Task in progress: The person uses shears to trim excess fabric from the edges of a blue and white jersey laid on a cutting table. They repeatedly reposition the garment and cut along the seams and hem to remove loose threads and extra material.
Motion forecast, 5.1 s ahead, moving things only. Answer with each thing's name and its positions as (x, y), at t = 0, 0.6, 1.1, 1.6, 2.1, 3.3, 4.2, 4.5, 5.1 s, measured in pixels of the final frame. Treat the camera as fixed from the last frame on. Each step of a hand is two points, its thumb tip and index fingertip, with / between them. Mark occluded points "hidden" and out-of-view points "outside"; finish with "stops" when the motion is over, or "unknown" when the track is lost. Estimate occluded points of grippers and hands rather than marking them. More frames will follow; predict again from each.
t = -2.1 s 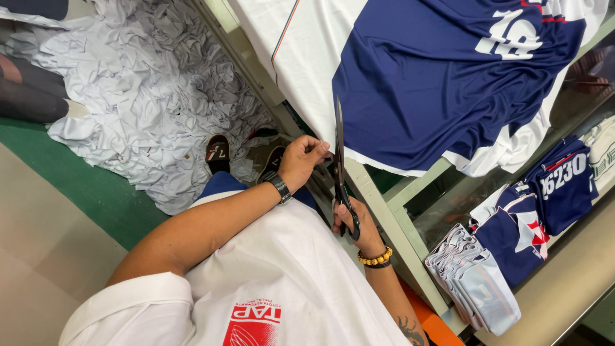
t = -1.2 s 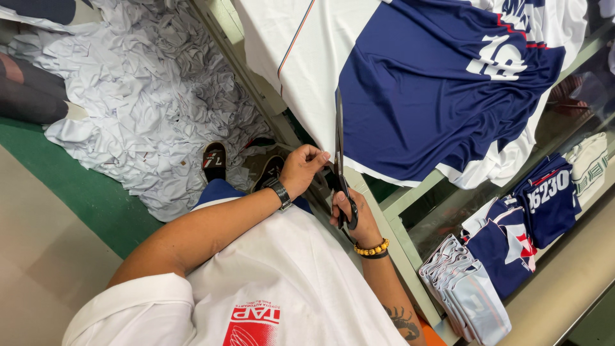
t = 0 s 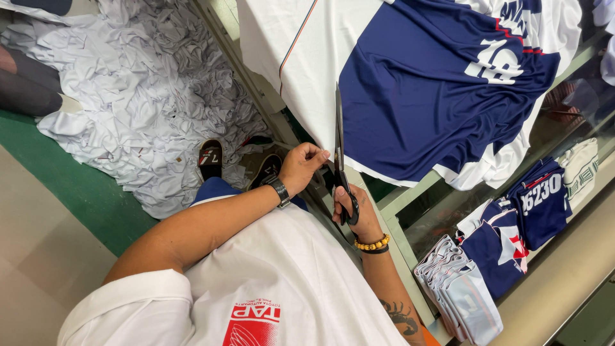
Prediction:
black-handled shears: (340, 168) (341, 166) (330, 166) (379, 172) (380, 191) (373, 155) (344, 162) (298, 193) (204, 151)
navy and white number 18 jersey: (428, 85) (435, 81) (437, 91) (440, 98) (441, 75) (423, 54) (427, 69) (431, 64) (413, 65)
left hand: (328, 152)/(324, 158) (326, 150)/(322, 155) (292, 152)/(294, 159) (283, 83)/(285, 51) outside outside (261, 12)/(255, 8) outside outside
right hand: (338, 185)/(338, 203) (345, 184)/(336, 199) (333, 185)/(325, 201) (369, 195)/(382, 196) (357, 208)/(370, 205) (341, 162)/(359, 176) (315, 177)/(337, 188) (251, 193)/(268, 195) (153, 164)/(164, 168)

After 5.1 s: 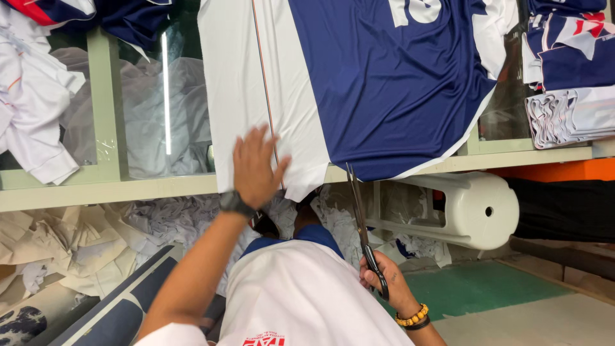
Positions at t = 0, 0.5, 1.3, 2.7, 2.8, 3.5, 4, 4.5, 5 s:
black-handled shears: (363, 238) (376, 238) (387, 239) (353, 211) (353, 211) (352, 207) (349, 187) (347, 185) (341, 168)
navy and white number 18 jersey: (375, 72) (372, 56) (379, 59) (371, 110) (369, 111) (368, 111) (366, 105) (361, 102) (359, 95)
left hand: (286, 156)/(273, 135) (251, 63)/(231, 33) (267, 14)/outside (326, 185)/(322, 183) stops
right hand: (367, 274)/(364, 267) (372, 272)/(373, 264) (387, 270)/(381, 264) (359, 242)/(356, 246) (358, 240)/(355, 245) (354, 235)/(358, 244) (357, 211)/(353, 223) (351, 207)/(355, 221) (348, 184)/(346, 199)

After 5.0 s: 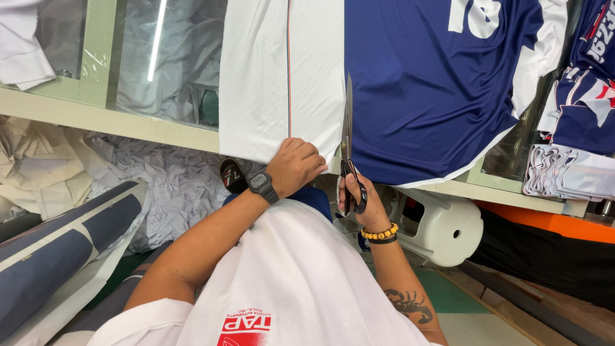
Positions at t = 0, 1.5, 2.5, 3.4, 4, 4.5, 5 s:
black-handled shears: (347, 154) (346, 113) (343, 92) (339, 72) (340, 55) (338, 32) (338, 18)
navy and white number 18 jersey: (408, 85) outside stops
left hand: (326, 168)/(322, 165) (300, 92)/(285, 58) (299, 88)/(282, 52) (296, 87)/(278, 51) stops
right hand: (350, 173)/(341, 187) (351, 129)/(341, 149) (343, 104)/(341, 126) (342, 77)/(340, 103) (338, 60)/(337, 86) (338, 42)/(338, 70) (344, 16)/(339, 51)

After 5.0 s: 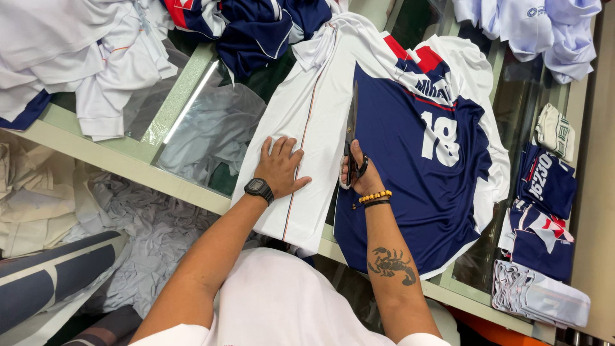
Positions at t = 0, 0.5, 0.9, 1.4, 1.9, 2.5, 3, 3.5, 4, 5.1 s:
black-handled shears: (351, 140) (350, 128) (351, 122) (351, 115) (352, 107) (356, 106) (397, 244) (428, 244) (515, 250) (450, 267)
navy and white number 18 jersey: (406, 156) (406, 156) (406, 156) (406, 156) (406, 156) (406, 156) (487, 196) (509, 244) (485, 223) (470, 189)
white fabric offcut with thin stripe: hidden hidden hidden hidden hidden hidden (305, 145) (300, 161) (276, 169) (302, 166)
left hand: (307, 181)/(299, 153) (306, 180)/(298, 152) (307, 179)/(298, 151) (306, 178)/(298, 151) (305, 179)/(297, 151) (306, 180)/(298, 152) (284, 154)/(286, 152) (299, 167)/(303, 145) (381, 246)/(391, 222) (318, 157)/(316, 129)
right hand: (356, 140)/(347, 161) (355, 128)/(347, 148) (354, 122)/(348, 143) (354, 115)/(349, 136) (351, 107)/(349, 127) (363, 106)/(354, 127) (395, 264)/(414, 254) (418, 269)/(433, 271) (473, 255)/(488, 262) (433, 282)/(445, 283)

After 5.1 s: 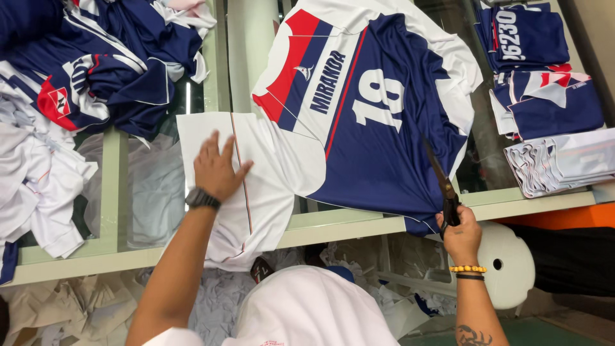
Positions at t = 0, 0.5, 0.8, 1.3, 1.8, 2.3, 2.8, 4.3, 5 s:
black-handled shears: (445, 189) (434, 194) (401, 214) (303, 232) (245, 200) (219, 233) (240, 239) hidden (386, 131)
navy and white number 18 jersey: (370, 120) (370, 118) (351, 130) (320, 143) (320, 143) (299, 153) (315, 142) (382, 126) (333, 105)
white fabric offcut with thin stripe: (235, 187) (240, 217) (218, 227) (219, 236) (212, 234) (210, 257) hidden hidden hidden
left hand: (249, 170)/(231, 148) (215, 217)/(196, 210) (207, 227)/(178, 211) (214, 238)/(176, 223) (221, 242)/(190, 225) (205, 278)/(198, 270) (220, 338)/(216, 336) (158, 168)/(155, 148) (239, 190)/(234, 174)
right hand: (436, 213)/(449, 207) (430, 219)/(446, 211) (402, 252)/(411, 240) (318, 254)/(333, 257) (258, 212)/(277, 216) (237, 250)/(244, 249) (263, 260)/(269, 244) (578, 115)/(602, 105) (386, 157)/(402, 145)

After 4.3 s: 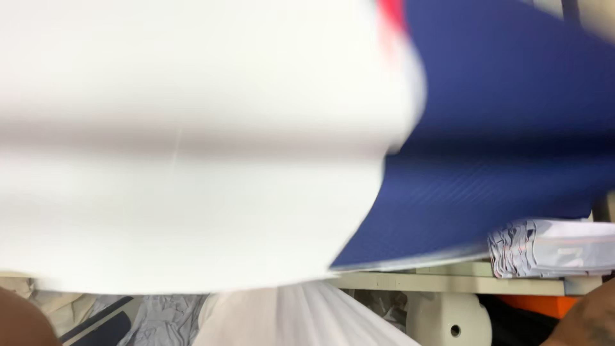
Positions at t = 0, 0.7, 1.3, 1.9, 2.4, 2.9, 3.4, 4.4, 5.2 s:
black-handled shears: hidden (389, 142) (396, 227) (295, 261) (294, 250) (296, 244) (295, 243) (305, 248) (321, 246)
navy and white number 18 jersey: (384, 144) (345, 98) (331, 136) (306, 145) stops
left hand: (138, 151)/(139, 127) (229, 167)/(227, 150) (262, 229)/(270, 201) (298, 202)/(300, 196) stops
right hand: (581, 179)/(607, 178) (383, 168)/(401, 159) (350, 264)/(359, 255) (281, 284)/(271, 288) (281, 270)/(271, 274) (281, 262)/(272, 269) (278, 261)/(270, 270) (294, 268)/(285, 277) (311, 266)/(309, 281)

